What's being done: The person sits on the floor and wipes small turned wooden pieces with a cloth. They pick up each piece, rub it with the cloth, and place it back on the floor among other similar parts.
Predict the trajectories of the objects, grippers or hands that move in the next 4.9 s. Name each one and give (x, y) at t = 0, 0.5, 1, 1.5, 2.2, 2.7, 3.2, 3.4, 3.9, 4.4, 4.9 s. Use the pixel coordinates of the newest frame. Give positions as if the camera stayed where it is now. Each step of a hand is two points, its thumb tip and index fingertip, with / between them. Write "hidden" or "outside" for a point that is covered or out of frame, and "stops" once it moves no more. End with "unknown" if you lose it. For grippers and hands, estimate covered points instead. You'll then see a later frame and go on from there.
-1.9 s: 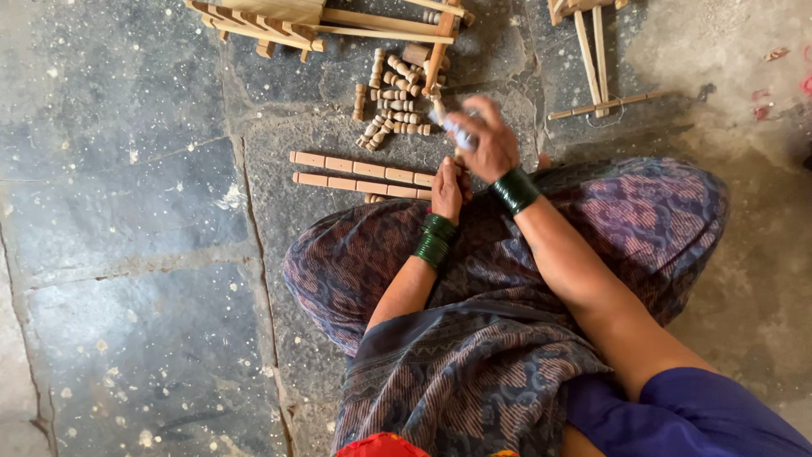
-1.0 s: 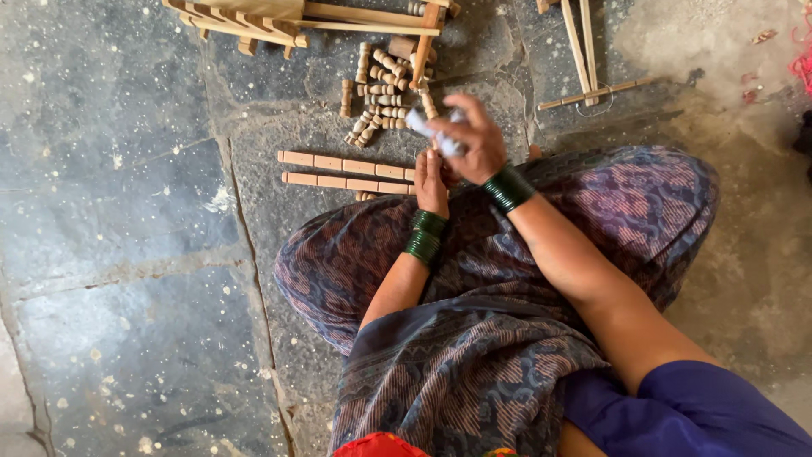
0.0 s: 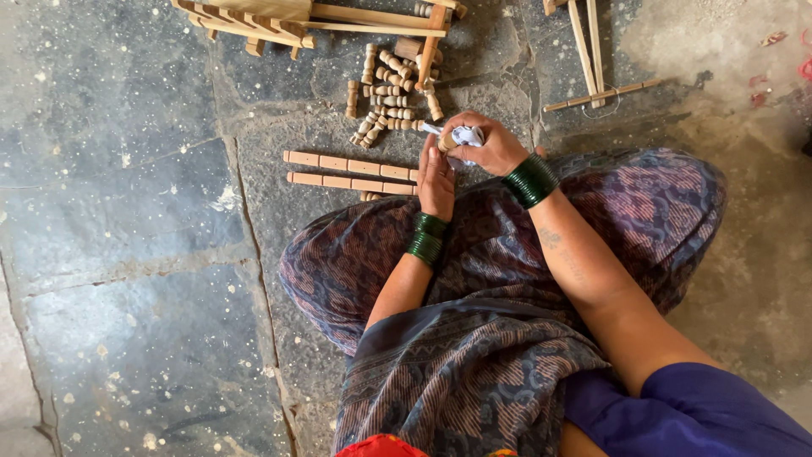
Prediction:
pale blue cloth: (464, 137) (486, 135) (482, 141) (480, 137) (484, 146) (494, 129) (484, 148) (499, 114) (516, 101) (446, 139) (477, 134)
turned wooden piece: (445, 142) (458, 151) (464, 154) (466, 153) (457, 154) (451, 152) (458, 146) (489, 94) (520, 74) (504, 88) (504, 88)
turned wooden piece: (433, 103) (433, 103) (433, 103) (433, 103) (433, 103) (433, 103) (433, 103) (433, 103) (433, 103) (436, 104) (435, 126)
left hand: (431, 153)/(433, 135) (470, 163)/(439, 132) (476, 174)/(443, 134) (477, 170)/(446, 132) (473, 167)/(436, 134) (467, 164)/(434, 135) (469, 158)/(430, 135) (466, 160)/(442, 138) (463, 162)/(451, 143) (453, 159)/(439, 139) (443, 149)/(433, 135)
right hand: (447, 152)/(445, 134) (473, 142)/(472, 142) (467, 152)/(467, 144) (464, 147)/(465, 137) (468, 156)/(471, 150) (483, 131)/(476, 110) (473, 157)/(459, 147) (484, 117)/(477, 104) (514, 103)/(509, 81) (454, 131)/(427, 111) (465, 143)/(456, 133)

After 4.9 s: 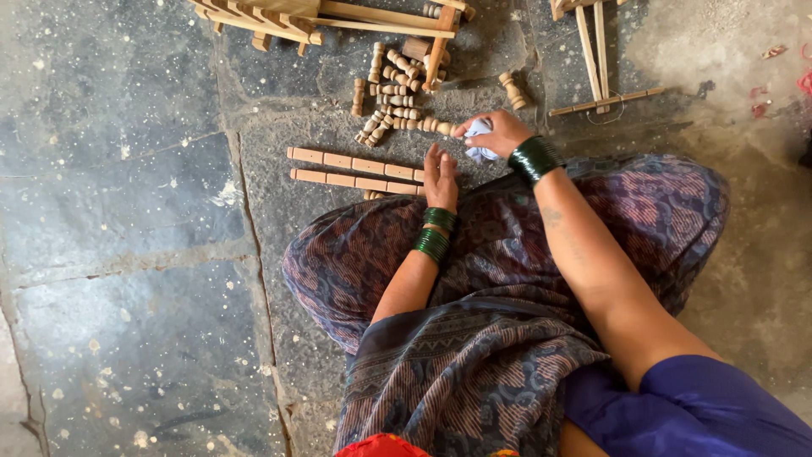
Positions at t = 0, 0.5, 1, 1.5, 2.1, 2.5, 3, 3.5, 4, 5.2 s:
pale blue cloth: (480, 137) (492, 126) (465, 136) (485, 132) (484, 134) (484, 127) (469, 141) (483, 128) (489, 128) (491, 144)
turned wooden piece: (439, 127) (440, 146) (452, 153) (468, 157) (458, 147) (457, 137) (457, 144) (450, 144) (469, 148) (468, 155)
left hand: (445, 150)/(435, 137) (450, 144)/(453, 135) (461, 162)/(455, 153) (451, 148)/(469, 168) (436, 147)/(460, 160) (451, 146)/(456, 147) (448, 144)/(444, 129) (459, 155)/(436, 128) (477, 172)/(453, 129) (478, 175)/(449, 130)
right hand: (467, 145)/(458, 136) (481, 116)/(475, 110) (444, 131)/(454, 133) (464, 141)/(462, 142) (465, 139)/(460, 133) (460, 135)/(456, 127) (455, 146)/(445, 136) (468, 127)/(461, 119) (468, 132)/(469, 127) (472, 158)/(469, 151)

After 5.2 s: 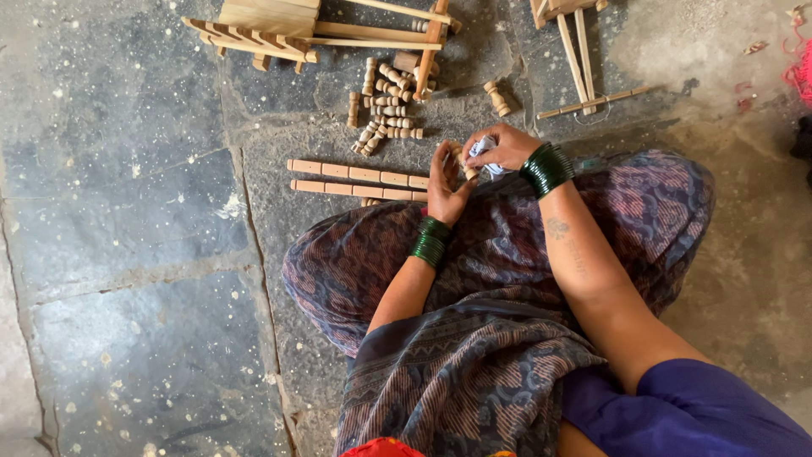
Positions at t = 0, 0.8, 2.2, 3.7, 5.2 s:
turned wooden piece: (464, 163) (475, 166) (453, 155) (468, 160) (461, 127)
left hand: (476, 182)/(445, 139) (487, 189)/(462, 142) (467, 168)/(440, 140) (482, 177)/(454, 141) (462, 164)/(432, 147)
right hand: (468, 166)/(465, 159) (469, 141)/(467, 137) (460, 151)/(459, 148) (467, 149)/(465, 142) (478, 148)/(470, 139)

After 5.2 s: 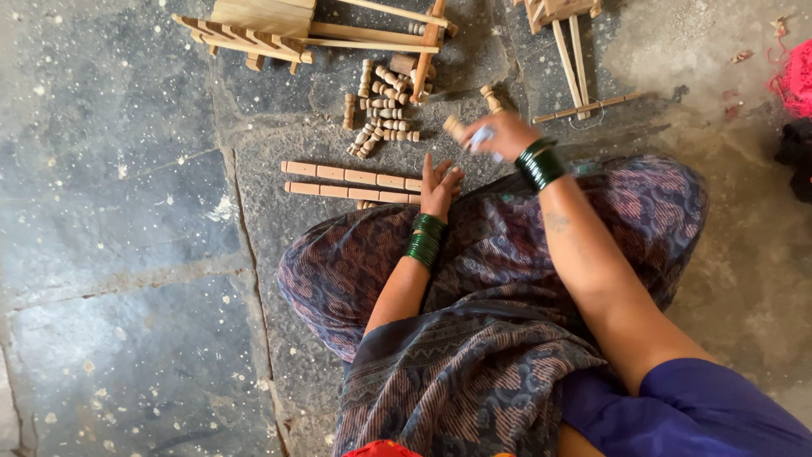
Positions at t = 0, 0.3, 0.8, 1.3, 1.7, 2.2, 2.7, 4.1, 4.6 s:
pale blue cloth: (482, 138) (526, 96) (517, 107) (426, 155) (462, 143) (503, 159) (506, 138) (489, 142) (487, 147)
turned wooden piece: (457, 129) (511, 80) (508, 90) (504, 96) stops
turned wooden piece: (401, 136) (401, 136) (401, 136) (403, 136) (434, 125) (457, 153) (454, 155) (487, 172) (462, 155)
left hand: (455, 167)/(425, 150) (470, 172)/(462, 153) (475, 181)/(471, 164) (497, 192)/(491, 188) (483, 180)/(472, 164) (482, 173)/(437, 134) (473, 171)/(438, 138) (496, 196)/(473, 150) (476, 179)/(441, 140)
right hand: (472, 151)/(464, 141) (513, 101)/(506, 92) (514, 107)/(499, 95) (436, 148)/(415, 154) (457, 153)/(438, 143) (487, 174)/(474, 165) (495, 145)/(484, 116) (479, 145)/(472, 139) (470, 155)/(469, 149)

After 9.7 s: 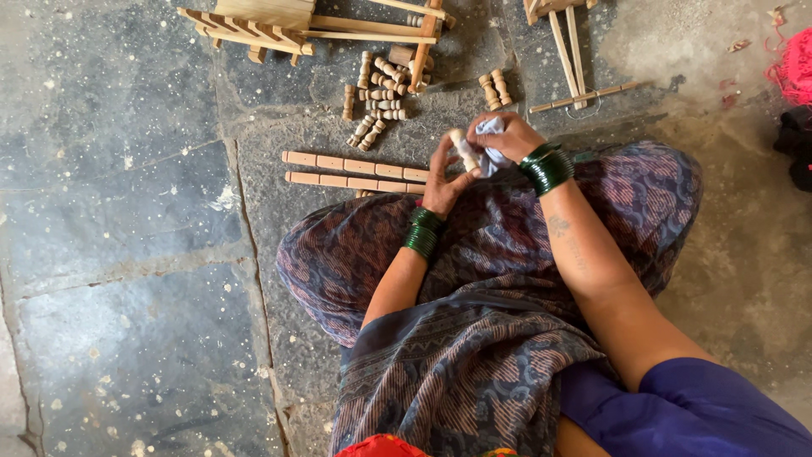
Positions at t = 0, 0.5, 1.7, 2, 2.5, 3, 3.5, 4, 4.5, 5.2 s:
pale blue cloth: (491, 140) (485, 151) (480, 155) (514, 97) (517, 97) (410, 148) (418, 145) (407, 151) (420, 155) (493, 150)
turned wooden piece: (464, 151) (461, 149) (462, 148) (508, 83) (509, 88) (514, 94) stops
turned wooden piece: (391, 114) (391, 114) (391, 114) (391, 114) (391, 114) (391, 114) (391, 114) (389, 120) (409, 128) (462, 139)
turned wooden piece: (384, 104) (384, 104) (384, 104) (384, 104) (384, 104) (384, 104) (403, 103) (399, 100) (390, 115) (390, 115)
turned wooden piece: (372, 136) (372, 136) (372, 136) (372, 136) (372, 136) (372, 136) (372, 136) (372, 136) (383, 153) (381, 157)
left hand: (481, 175)/(451, 130) (479, 168)/(444, 124) (479, 178)/(449, 129) (477, 174)/(437, 132) (476, 183)/(461, 155) (488, 194)/(482, 182) (495, 196)/(486, 187) (496, 202)/(490, 198) (495, 196)/(487, 194) (486, 177)/(453, 131)
right hand: (471, 141)/(469, 138) (468, 147)/(467, 144) (462, 158)/(459, 142) (492, 95)/(506, 75) (508, 95)/(512, 80) (421, 142)/(399, 137) (426, 133)/(416, 132) (409, 136)/(402, 137) (415, 150)/(416, 144) (481, 155)/(468, 147)

